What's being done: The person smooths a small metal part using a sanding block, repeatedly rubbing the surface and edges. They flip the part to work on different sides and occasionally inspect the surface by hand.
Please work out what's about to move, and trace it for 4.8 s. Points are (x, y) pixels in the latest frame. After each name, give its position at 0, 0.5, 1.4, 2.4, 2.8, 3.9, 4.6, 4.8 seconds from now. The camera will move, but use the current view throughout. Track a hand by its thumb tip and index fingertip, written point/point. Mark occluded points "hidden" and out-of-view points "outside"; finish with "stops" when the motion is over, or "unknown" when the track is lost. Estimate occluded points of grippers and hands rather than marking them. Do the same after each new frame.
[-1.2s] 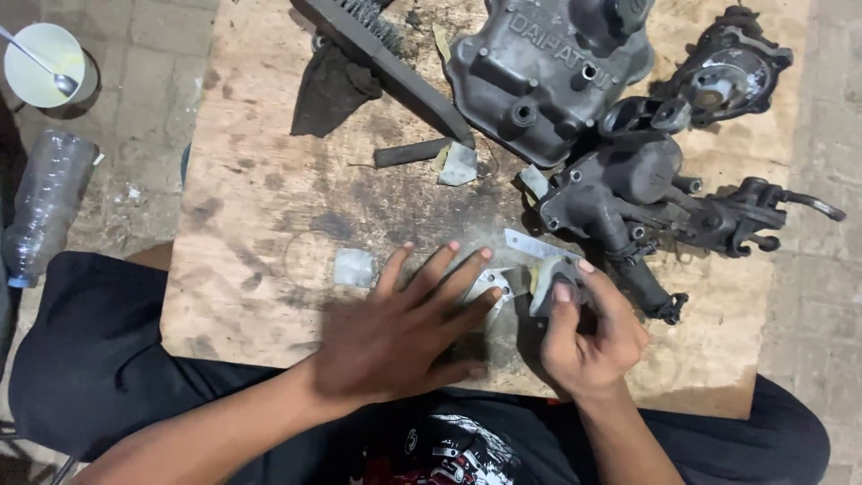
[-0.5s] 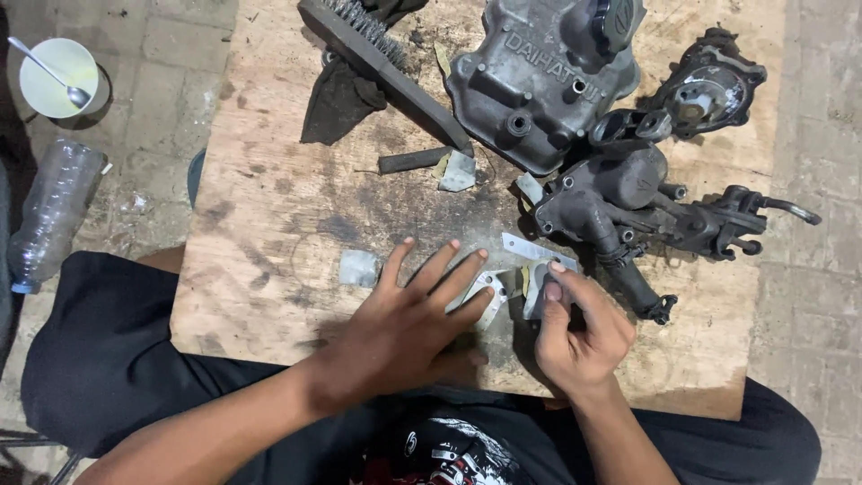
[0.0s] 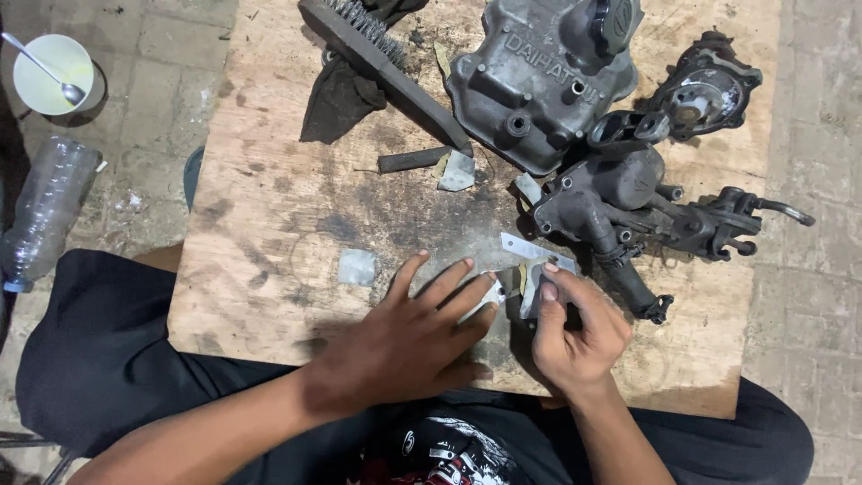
folded grey sandpaper with yellow backing: (533, 288) (529, 285) (490, 311) (495, 308) (489, 305) (489, 319) (490, 314) (487, 311)
left hand: (480, 373)/(489, 310) (480, 366)/(479, 290) (468, 320)/(468, 326) (470, 333)/(473, 325) (464, 322)/(461, 322) (461, 329)/(450, 336) (465, 322)/(459, 328) (462, 319)/(452, 328)
right hand: (553, 291)/(554, 270) (522, 329)/(536, 275) (496, 337)/(521, 290) (497, 331)/(516, 290) (489, 328)/(516, 292) (485, 337)/(488, 316) stops

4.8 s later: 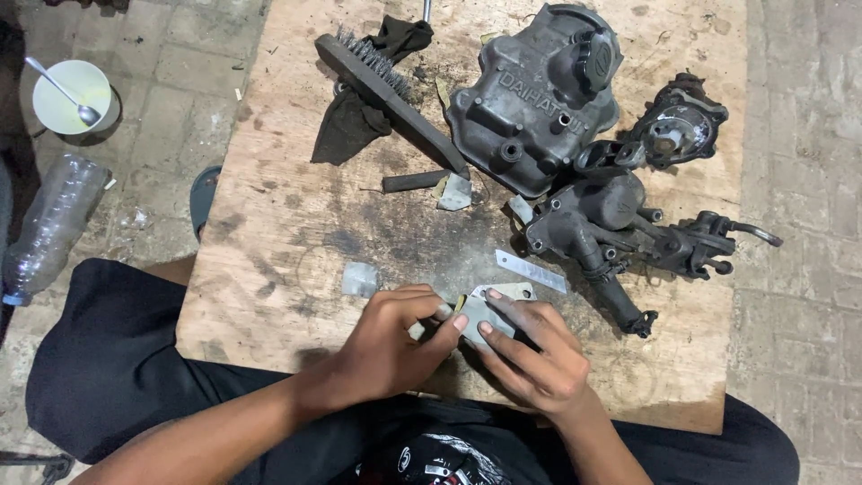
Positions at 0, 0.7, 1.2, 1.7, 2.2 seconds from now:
folded grey sandpaper with yellow backing: (481, 321) (480, 324) (482, 300) (478, 316) (488, 314)
left hand: (458, 325)/(449, 335) (463, 327)/(442, 344) (454, 356)/(454, 333) (451, 368)/(446, 345) (443, 371)/(446, 354)
right hand: (478, 345)/(482, 328) (482, 345)/(488, 336) (490, 313)/(489, 292) (480, 320)/(475, 316) (469, 332)/(466, 318)

